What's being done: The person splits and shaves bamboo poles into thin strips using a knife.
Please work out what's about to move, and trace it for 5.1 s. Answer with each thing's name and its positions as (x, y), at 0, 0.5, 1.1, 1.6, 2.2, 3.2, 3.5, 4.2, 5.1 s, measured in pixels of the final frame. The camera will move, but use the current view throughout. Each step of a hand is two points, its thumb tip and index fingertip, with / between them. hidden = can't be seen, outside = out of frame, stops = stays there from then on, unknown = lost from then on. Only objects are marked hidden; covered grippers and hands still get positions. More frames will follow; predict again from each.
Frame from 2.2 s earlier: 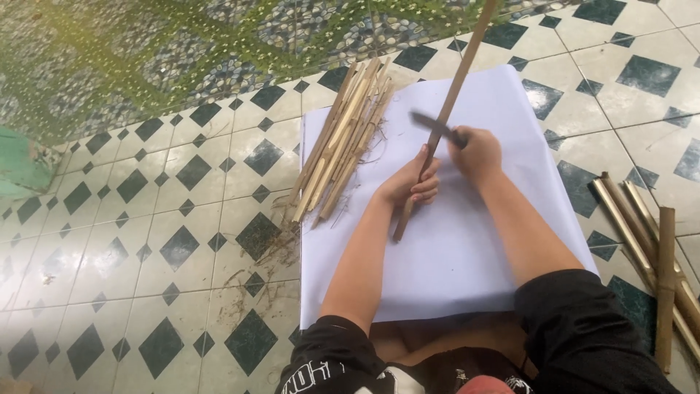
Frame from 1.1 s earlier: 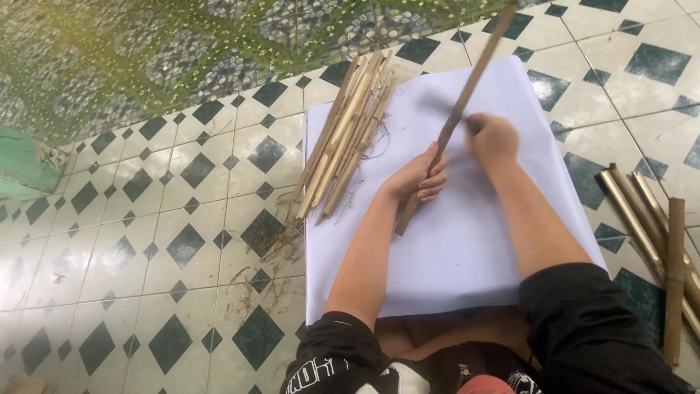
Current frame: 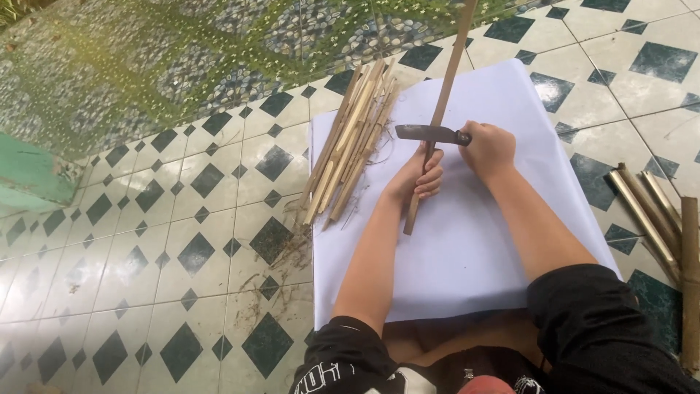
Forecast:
bamboo strip: (440, 112) (441, 112) (451, 106) (447, 110) (453, 118) (433, 117) stops
black-handled knife: (436, 135) (434, 135) (448, 118) (492, 77) (472, 84) (448, 93) (455, 96) (431, 122) (438, 124)
left hand: (421, 134)/(426, 167) (421, 134)/(425, 168) (426, 134)/(429, 172) (439, 141)/(429, 177) (452, 152)/(434, 174) (434, 142)/(432, 157) (433, 141)/(433, 156) (425, 141)/(439, 160) (425, 137)/(427, 157)
right hand: (476, 136)/(466, 137) (461, 144)/(463, 138) (467, 126)/(472, 132) (492, 106)/(498, 109) (484, 115)/(499, 104) (463, 128)/(472, 120) (472, 124)/(478, 122) (465, 130)/(472, 128) (471, 126)/(478, 132)

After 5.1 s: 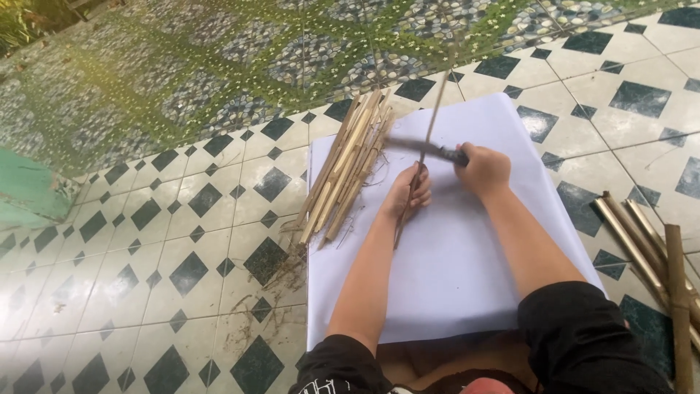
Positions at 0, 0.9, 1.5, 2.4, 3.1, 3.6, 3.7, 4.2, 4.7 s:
black-handled knife: (430, 150) (449, 137) (438, 146) (433, 152) (447, 134) (443, 135) (435, 144) (456, 120) (457, 123)
right hand: (460, 153)/(467, 158) (475, 144)/(480, 152) (465, 158)/(469, 154) (459, 153)/(464, 159) (469, 149)/(474, 151) (461, 156)/(470, 151) (463, 152)/(467, 151) (470, 145)/(481, 144) (477, 146)/(484, 146)

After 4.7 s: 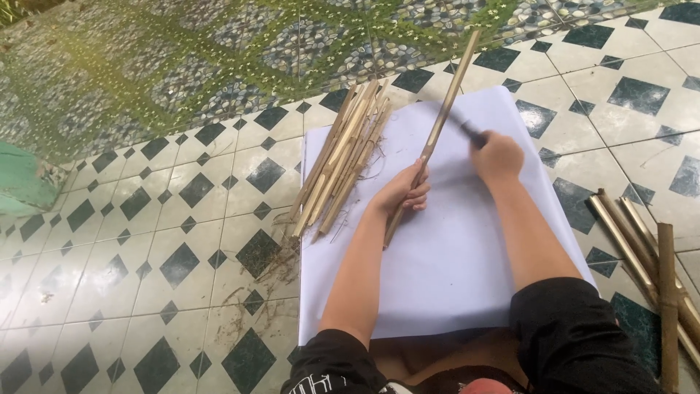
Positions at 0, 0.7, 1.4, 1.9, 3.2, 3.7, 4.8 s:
bamboo strip: (432, 139) (434, 139) (426, 141) (432, 140) (428, 138) (427, 139) (419, 132)
black-handled knife: (457, 119) (461, 106) (435, 134) (469, 106) (436, 140) (470, 105) (439, 130)
left hand: (422, 154)/(416, 182) (422, 156)/(417, 181) (417, 153)/(416, 181) (418, 153)/(417, 182) (419, 155)/(424, 179) (414, 158)/(423, 178) (408, 160)/(420, 166)
right hand: (477, 143)/(484, 143) (474, 139)/(485, 142) (462, 145)/(468, 153) (480, 140)/(489, 143) (462, 149)/(465, 150) (482, 142)/(493, 147) (468, 147)/(476, 148)

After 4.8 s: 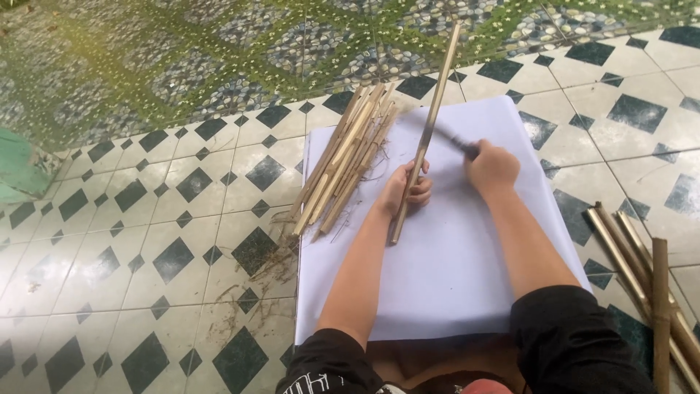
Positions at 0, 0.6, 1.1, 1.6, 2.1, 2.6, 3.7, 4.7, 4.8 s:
bamboo strip: (427, 134) (435, 139) (436, 140) (436, 137) (435, 139) stops
black-handled knife: (444, 134) (457, 129) (442, 134) (477, 110) (444, 137) (465, 119) (470, 121) (475, 112) (439, 148)
left hand: (414, 161)/(426, 168) (421, 162)/(426, 168) (426, 162)/(428, 171) (426, 160)/(429, 170) (435, 170)/(430, 172) (438, 176)/(429, 175) (440, 178)/(430, 177) (437, 177)/(431, 177) (434, 174)/(430, 174)
right hand: (473, 152)/(480, 154) (483, 145)/(488, 152) (469, 148)/(479, 157) (490, 141)/(496, 148) (478, 147)/(483, 154) (478, 152)/(489, 153) (491, 150)/(498, 152) (484, 148)/(491, 151) (473, 152)/(477, 159)

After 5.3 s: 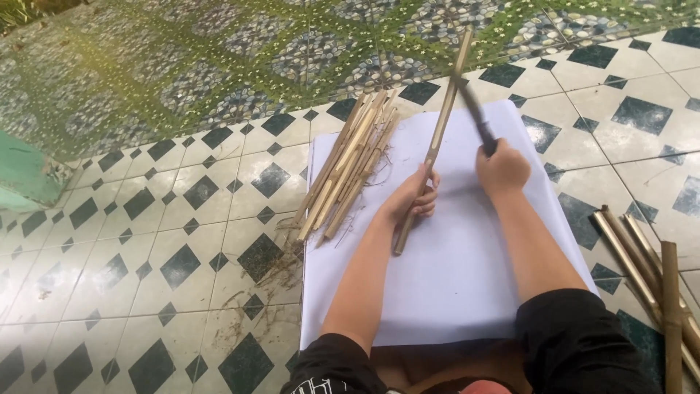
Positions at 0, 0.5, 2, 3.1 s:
black-handled knife: (477, 115) (461, 134) (457, 136) (461, 131)
left hand: (423, 161)/(437, 183) (416, 162)/(422, 199) (426, 164)/(420, 200) (423, 165)/(421, 193)

